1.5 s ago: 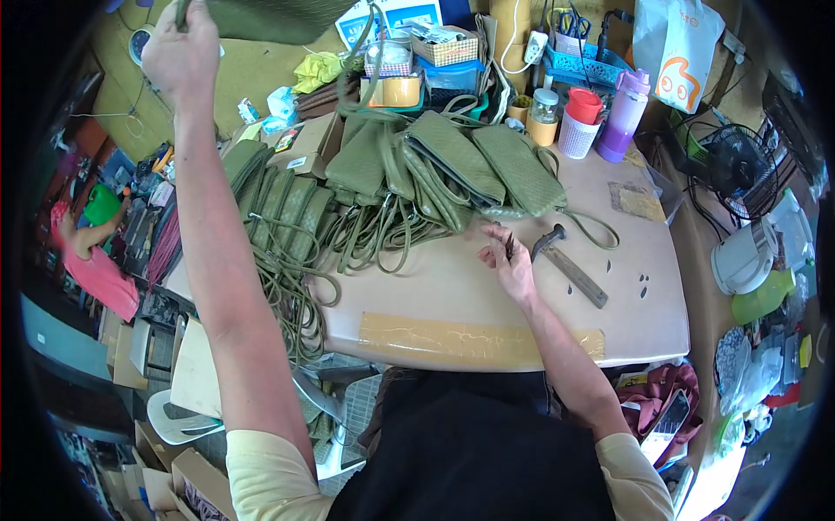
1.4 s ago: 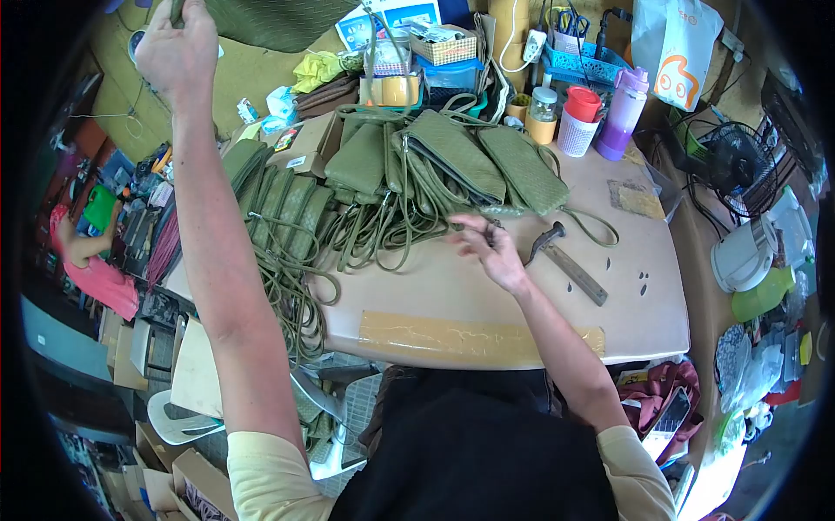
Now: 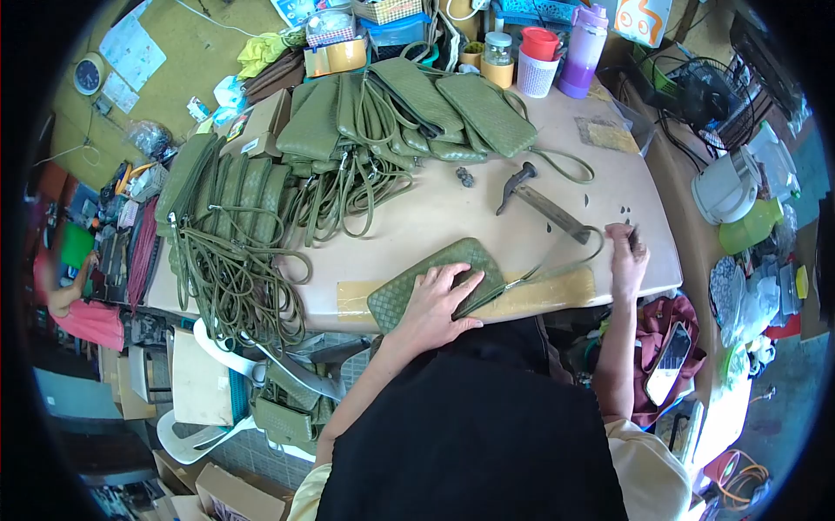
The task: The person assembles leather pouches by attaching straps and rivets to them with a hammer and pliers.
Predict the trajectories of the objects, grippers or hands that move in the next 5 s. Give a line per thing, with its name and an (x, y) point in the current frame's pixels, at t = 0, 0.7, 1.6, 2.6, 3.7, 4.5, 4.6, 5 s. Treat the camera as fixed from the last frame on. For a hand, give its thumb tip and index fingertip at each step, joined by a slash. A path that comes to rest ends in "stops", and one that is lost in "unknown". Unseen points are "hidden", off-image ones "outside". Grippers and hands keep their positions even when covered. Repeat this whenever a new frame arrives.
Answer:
olive green leather pouch with wrist strap: (433, 284) (455, 283) (410, 253) (415, 248) (424, 293) stops
black thread snips: (634, 240) (522, 261) (489, 267) (493, 222) (502, 283) (528, 302) (531, 287) (496, 270)
left hand: (479, 327)/(479, 277) (464, 285)/(483, 242) (441, 286)/(427, 253) (434, 263)/(412, 221) (469, 265)/(462, 273) (484, 270)/(481, 261) (480, 268)/(475, 266) (470, 264)/(464, 264)
right hand: (621, 228)/(618, 223) (490, 268)/(496, 258) (449, 264)/(451, 254) (451, 235)/(450, 231) (490, 282)/(494, 261) (513, 316)/(521, 292) (520, 302)/(531, 276) (493, 280)/(499, 265)

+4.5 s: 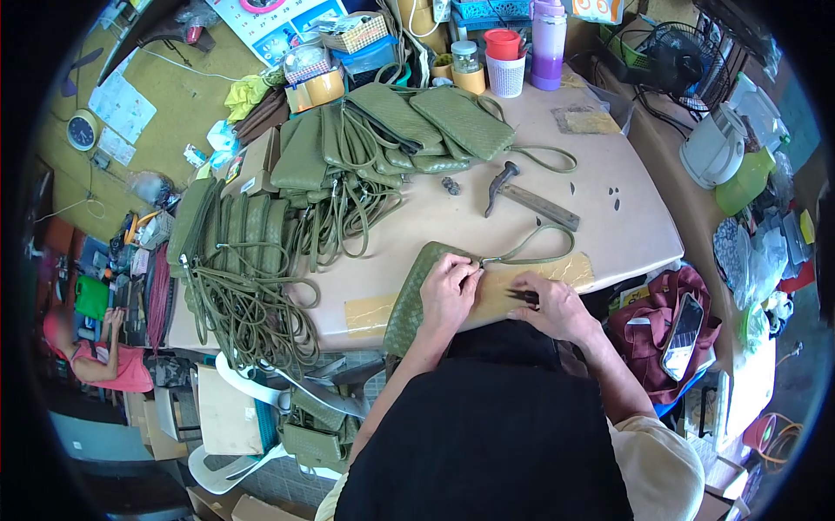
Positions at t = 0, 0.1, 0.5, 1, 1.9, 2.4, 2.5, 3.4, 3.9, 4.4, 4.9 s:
olive green leather pouch with wrist strap: (420, 300) (419, 300) (419, 300) (435, 308) (425, 258) (393, 256) (391, 255) (368, 247) (378, 239) (391, 240) (409, 268)
black thread snips: (524, 296) (526, 281) (489, 269) (493, 263) (477, 234) (458, 267) (458, 230) (449, 244) (426, 253) (428, 251) (466, 215)
left hand: (479, 272)/(475, 263) (475, 270)/(470, 268) (464, 267)/(458, 268) (452, 270)/(448, 251) (435, 258)/(427, 237) (415, 261)/(405, 248) (403, 263)/(395, 259) (396, 263)/(391, 255) (395, 252)/(389, 248) (402, 250)/(395, 252) (386, 288)/(379, 264)
right hand: (512, 311)/(517, 287) (517, 296)/(525, 270) (489, 279)/(492, 264) (486, 270)/(493, 258) (454, 235)/(458, 232) (433, 276)/(429, 258) (428, 261)/(434, 220) (416, 248)/(406, 233) (434, 263)/(434, 236) (437, 265)/(435, 245) (435, 227)/(440, 221)

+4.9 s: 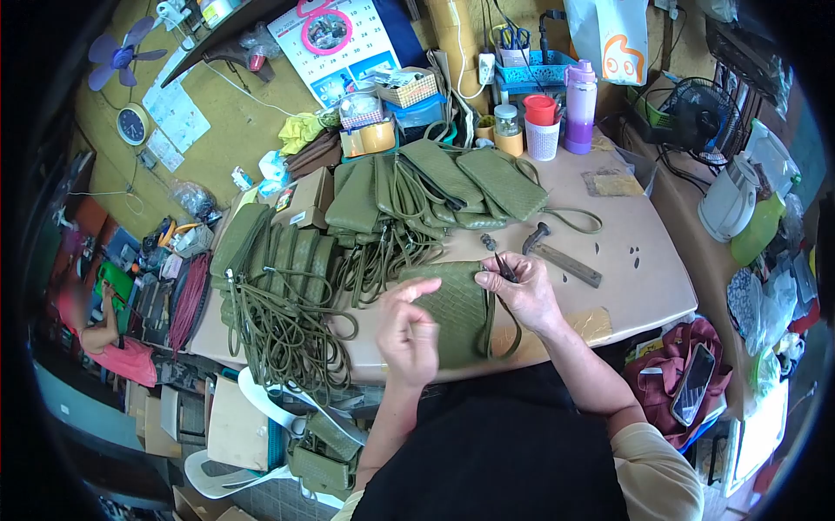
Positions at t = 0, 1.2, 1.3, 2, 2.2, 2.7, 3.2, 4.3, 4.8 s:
olive green leather pouch with wrist strap: (451, 310) (477, 364) (477, 365) (472, 366) (472, 368) (469, 365) (476, 361) (476, 369) (482, 363)
black thread snips: (504, 268) (494, 307) (493, 303) (492, 295) (491, 298) (476, 307) (499, 300) (479, 314) (513, 285)
left hand: (436, 321)/(429, 302) (449, 325)/(457, 313) (451, 326)/(461, 315) (467, 329)/(467, 322) (468, 320)/(464, 321) (460, 313)/(455, 317) (424, 304)/(432, 313) (461, 320)/(457, 319) (403, 325)/(406, 330)
right hand: (477, 276)/(481, 272) (483, 322)/(479, 317) (482, 324)/(483, 326) (476, 306)/(483, 307) (476, 309)/(478, 310) (487, 328)/(492, 313) (485, 313)/(497, 297) (484, 330)/(493, 313) (515, 297)/(524, 285)

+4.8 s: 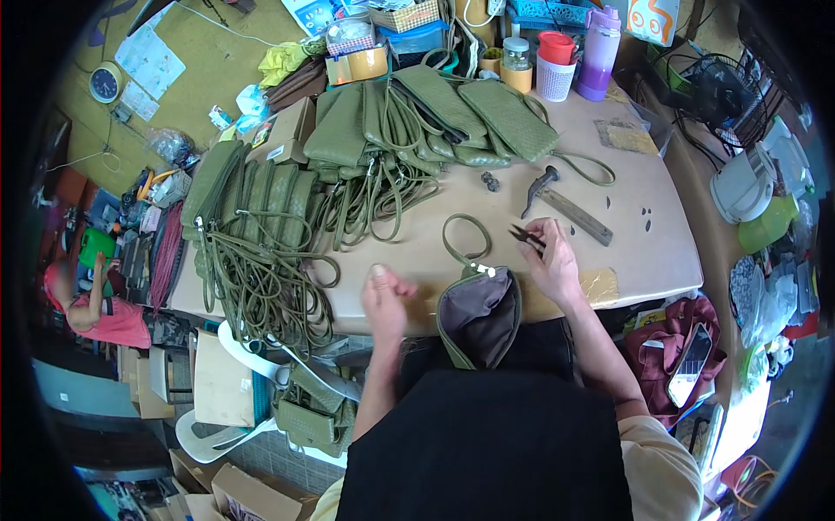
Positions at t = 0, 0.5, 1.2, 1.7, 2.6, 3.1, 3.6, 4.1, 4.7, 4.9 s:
olive green leather pouch with wrist strap: (479, 319) (471, 322) (484, 301) (466, 313) (481, 320) (481, 329) (514, 302) (516, 325) (512, 332) (506, 340)
black thread snips: (528, 238) (546, 245) stops
left hand: (390, 273)/(394, 278) (434, 285)/(427, 268) (452, 277)/(449, 264) (435, 281)/(413, 296) (432, 280)/(461, 280) (430, 287)/(452, 289) (493, 294)/(470, 303) (475, 295)/(464, 315) (466, 304)/(466, 319) (471, 319)/(463, 328)
right hand: (520, 248)/(530, 235) (487, 296)/(490, 276) (508, 260)/(523, 260) (477, 295)/(487, 270) (460, 297)/(455, 270) (461, 309)/(449, 287) (497, 236)/(508, 222) (484, 286)/(467, 271) (477, 305)/(464, 286) (469, 306)/(463, 283)

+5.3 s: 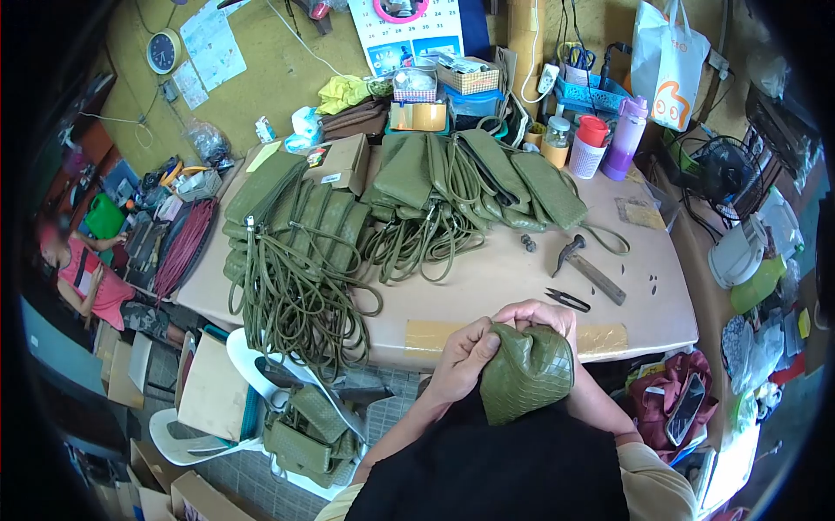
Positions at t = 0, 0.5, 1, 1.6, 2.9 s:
left hand: (495, 336)/(492, 353) (498, 338)/(512, 350) (511, 351)/(521, 369) (494, 335)/(480, 349) (521, 328)/(511, 324)
right hand: (504, 339)/(501, 317) (500, 347)/(499, 319) (522, 338)/(529, 330) (511, 313)/(512, 295) (533, 317)/(532, 310)

